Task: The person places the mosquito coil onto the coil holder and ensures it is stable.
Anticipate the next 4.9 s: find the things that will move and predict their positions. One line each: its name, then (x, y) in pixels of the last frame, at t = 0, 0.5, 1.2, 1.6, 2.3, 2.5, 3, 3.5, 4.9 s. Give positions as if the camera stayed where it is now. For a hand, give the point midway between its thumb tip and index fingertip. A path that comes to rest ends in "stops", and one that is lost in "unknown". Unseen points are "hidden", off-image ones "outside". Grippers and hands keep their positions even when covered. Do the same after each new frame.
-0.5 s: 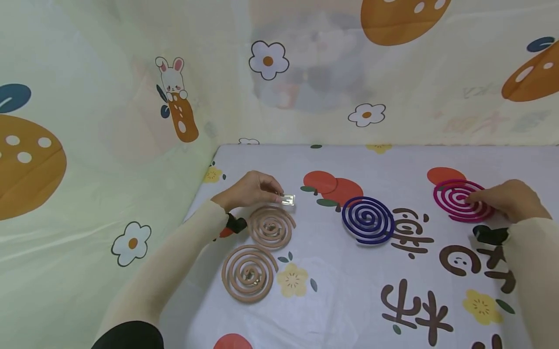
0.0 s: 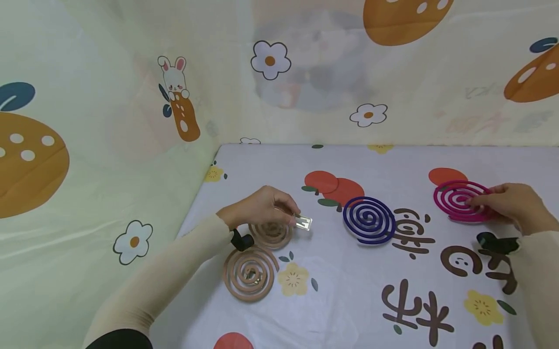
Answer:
pink mosquito coil: (462, 201) (455, 211) (443, 225) (443, 238) (423, 257) (417, 259) (405, 267) (391, 273) (374, 283)
small metal coil holder: (302, 223) (323, 251) (348, 283) (359, 289) (368, 289) (369, 288) (366, 288) stops
left hand: (305, 219) (324, 246) (348, 278) (358, 283) (369, 285) (370, 284) (361, 289) (363, 299) unknown

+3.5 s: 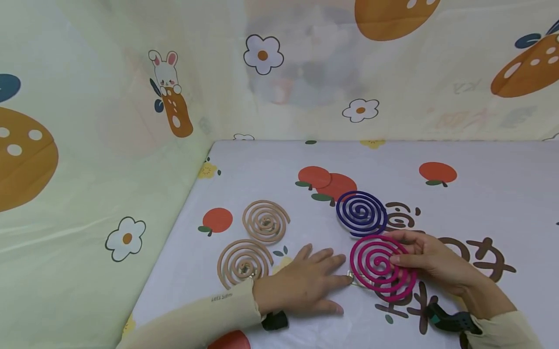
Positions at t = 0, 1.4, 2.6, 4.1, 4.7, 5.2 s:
pink mosquito coil: (383, 266) (367, 276) stops
right hand: (392, 244) (373, 252) (369, 251) stops

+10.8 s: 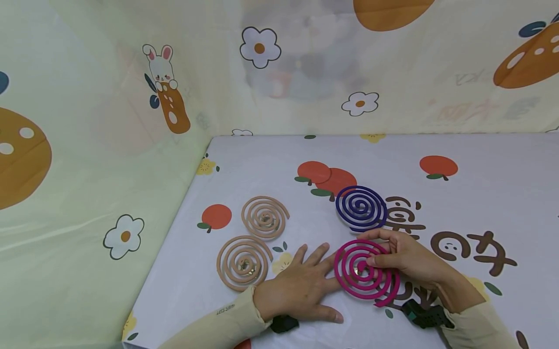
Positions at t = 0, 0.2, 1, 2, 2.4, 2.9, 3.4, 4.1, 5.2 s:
right hand: (369, 246) (369, 246) (366, 247) (366, 247) (367, 246) (367, 247) (367, 247) (373, 246) (372, 270)

